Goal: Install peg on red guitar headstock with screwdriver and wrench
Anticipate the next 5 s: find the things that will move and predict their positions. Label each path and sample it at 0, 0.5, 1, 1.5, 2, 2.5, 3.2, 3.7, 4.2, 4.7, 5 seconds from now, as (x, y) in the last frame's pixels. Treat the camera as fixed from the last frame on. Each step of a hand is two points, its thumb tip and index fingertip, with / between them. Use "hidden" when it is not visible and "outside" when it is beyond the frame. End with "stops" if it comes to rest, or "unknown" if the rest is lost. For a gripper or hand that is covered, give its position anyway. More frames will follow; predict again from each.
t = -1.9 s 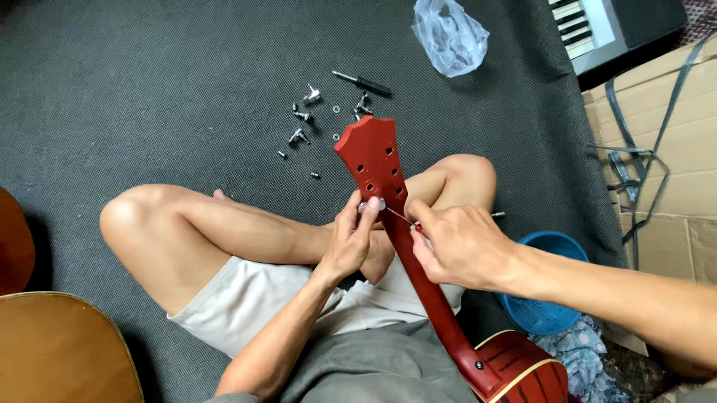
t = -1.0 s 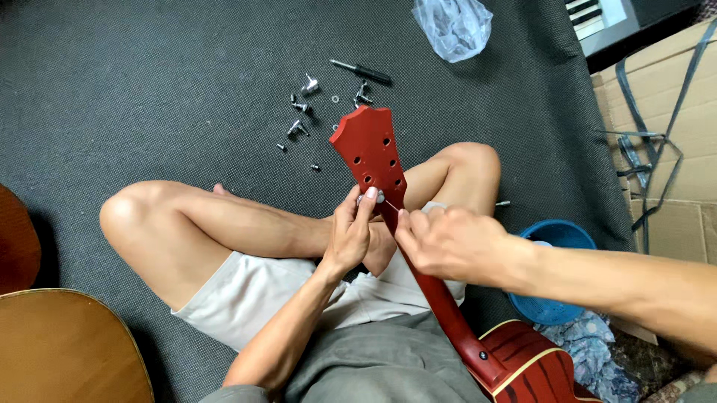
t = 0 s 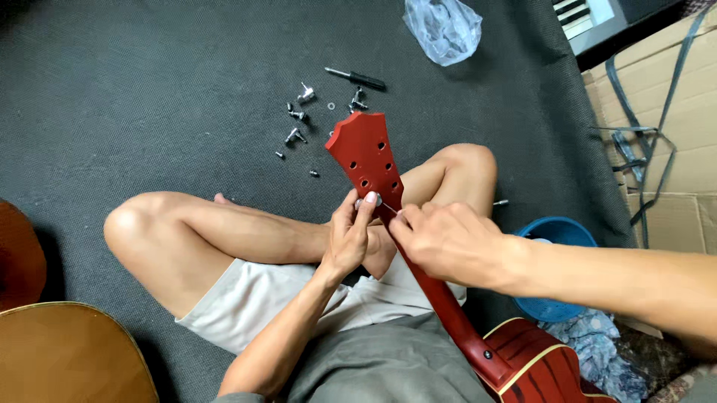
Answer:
left hand: (365, 198)/(374, 191) (370, 197)/(379, 192) (369, 195)/(378, 192) (365, 194)/(375, 193) (376, 212)/(373, 196) stops
right hand: (419, 240)/(407, 224) (409, 228)/(407, 222) (413, 225)/(406, 217) (418, 227)/(403, 213) (423, 236)/(413, 219) (416, 235)/(413, 230) (404, 225)/(398, 218) (413, 237)/(408, 225) (413, 233)/(406, 222) (398, 225)/(412, 230) (403, 226)/(414, 233)

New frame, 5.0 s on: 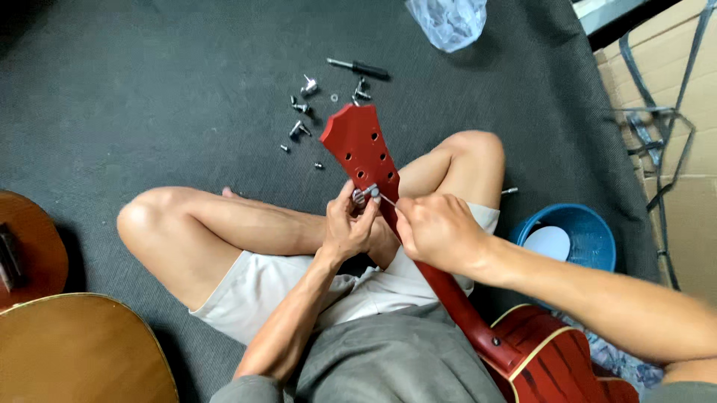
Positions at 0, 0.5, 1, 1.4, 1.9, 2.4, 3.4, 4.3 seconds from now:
red acoustic guitar: (444, 285) (448, 285) (452, 282) (445, 277) (441, 277) (444, 274) (467, 261) (444, 259)
small red-handled screwdriver: (398, 207) (438, 155) (390, 122) (375, 141) (382, 145) (389, 150) stops
chrome tuning peg: (366, 194) (363, 198) (361, 194) (361, 191) (366, 193) (370, 194) (397, 188) (383, 179)
left hand: (374, 202)/(369, 189) (377, 205)/(371, 182) (377, 194)/(373, 180) (377, 190)/(369, 177) (355, 191)/(357, 181) (353, 92)/(373, 98) (367, 93)/(379, 97) (306, 119)/(317, 142)
right hand: (401, 216)/(413, 223) (448, 157)/(449, 166) (396, 124)/(393, 125) (383, 141)/(381, 142) (387, 142)/(387, 141) (414, 253)/(407, 256) (469, 324)/(481, 317) (466, 321)/(485, 312)

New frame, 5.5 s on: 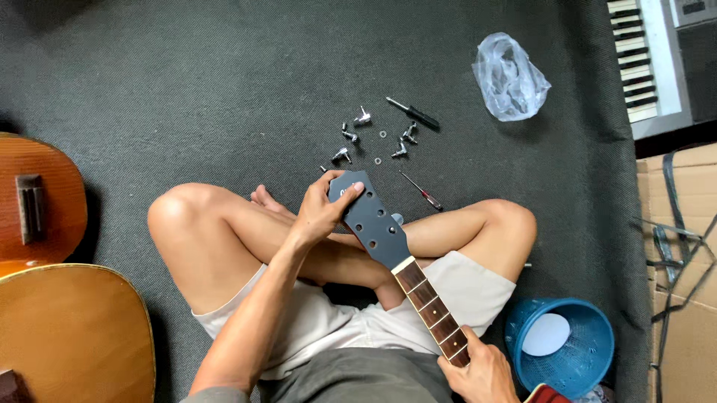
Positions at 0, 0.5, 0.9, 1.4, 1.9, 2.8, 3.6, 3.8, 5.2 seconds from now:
red acoustic guitar: (444, 330) (442, 330) (439, 334) (437, 329) (427, 341) (423, 316) (413, 323) stops
chrome tuning peg: (395, 222) (393, 222) (397, 229) (384, 222) (393, 236) (384, 212) (370, 219) stops
left hand: (360, 185)/(355, 182) (358, 186)/(354, 181) (363, 192)/(358, 186) (346, 187)/(344, 180) (366, 196)/(357, 189) (358, 173)/(354, 168) (324, 174)/(323, 185) (309, 163)/(311, 176) (323, 176)/(321, 167)
right hand: (443, 359)/(457, 331) (443, 359)/(459, 327) (438, 363)/(451, 341) (440, 360)/(456, 333) (422, 370)/(432, 345) (421, 334)/(437, 325) (428, 238)/(430, 238) (383, 192)/(380, 186) (374, 174)/(372, 159)

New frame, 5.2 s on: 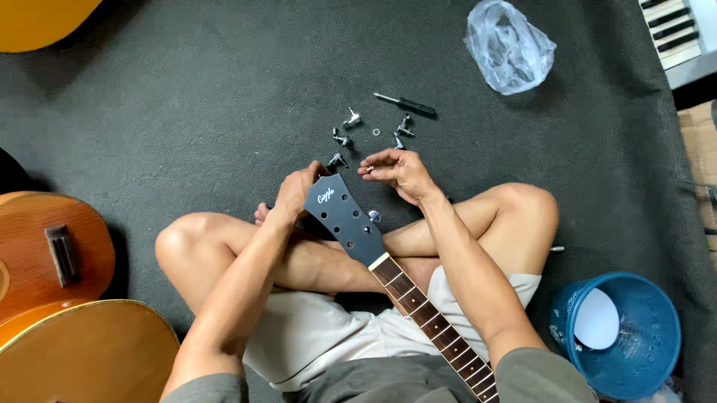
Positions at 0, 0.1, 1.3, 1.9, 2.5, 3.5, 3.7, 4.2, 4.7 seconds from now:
small threaded metal bushing: hidden hidden (321, 176) (321, 176) (348, 178) (346, 169) (354, 186) (385, 249) (377, 259)
small metal washer: hidden hidden (327, 179) (327, 179) (327, 179) (318, 164) (329, 182) (365, 239) (375, 254)
left hand: (323, 184)/(321, 174) (319, 184)/(318, 173) (317, 197)/(313, 204) (309, 165)/(303, 164) (327, 167)/(327, 181) (316, 151)/(318, 157) (326, 196)/(324, 186) (359, 255)/(358, 246) (368, 268)/(369, 260)
right hand: (371, 175)/(367, 160) (370, 177)/(367, 163) (353, 196)/(352, 194) (383, 171)/(379, 164) (351, 179)/(349, 167) (349, 168)/(348, 171) (366, 191)/(364, 198) (380, 259)/(380, 245) (381, 269)/(377, 258)

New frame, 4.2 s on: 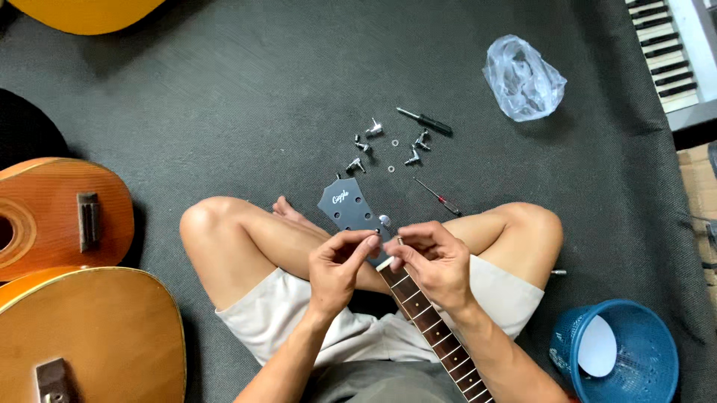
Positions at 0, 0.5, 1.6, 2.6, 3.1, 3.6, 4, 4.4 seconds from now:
small threaded metal bushing: (399, 240) (390, 249) (391, 253) (376, 230) stops
small metal washer: (378, 234) (387, 247) (390, 250) (377, 230) stops
left hand: (375, 240)/(375, 232) (383, 252)/(385, 244) (381, 254)/(386, 251) (377, 233)/(376, 228) (369, 231)/(373, 227) (345, 229)/(318, 217) (372, 233)/(358, 219) (372, 238)/(359, 222)
right hand: (395, 246)/(396, 232) (394, 256)/(392, 245) (393, 257)/(390, 244) (380, 232)/(379, 224) (380, 231)/(378, 224) (403, 205)/(406, 205) (452, 182)/(455, 178) (396, 171)/(394, 171)

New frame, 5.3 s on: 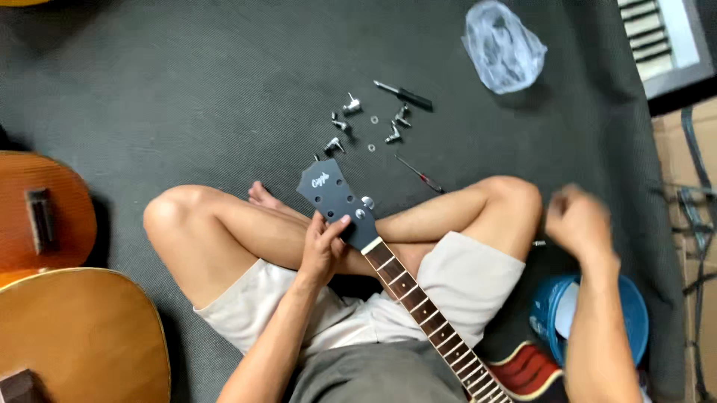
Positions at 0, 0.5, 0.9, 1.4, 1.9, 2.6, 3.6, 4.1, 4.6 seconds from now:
L-shaped socket wrench: (539, 243) (543, 207) (547, 168) (427, 183) (373, 201) (366, 192) (346, 211) (343, 214) (343, 227)
left hand: (347, 218)/(340, 205) (366, 213)/(359, 205) (369, 213)/(360, 204) (370, 216)/(357, 205) (371, 216)/(358, 206) (368, 217)/(354, 206) (362, 212)/(351, 204) stops
right hand: (553, 207)/(556, 203) (552, 228)/(558, 222) (538, 171)/(527, 171) (431, 187)/(426, 188) (385, 200)/(383, 201) (381, 193)/(370, 195) (362, 209)/(363, 208) (357, 212)/(363, 212) (362, 212)/(356, 215)

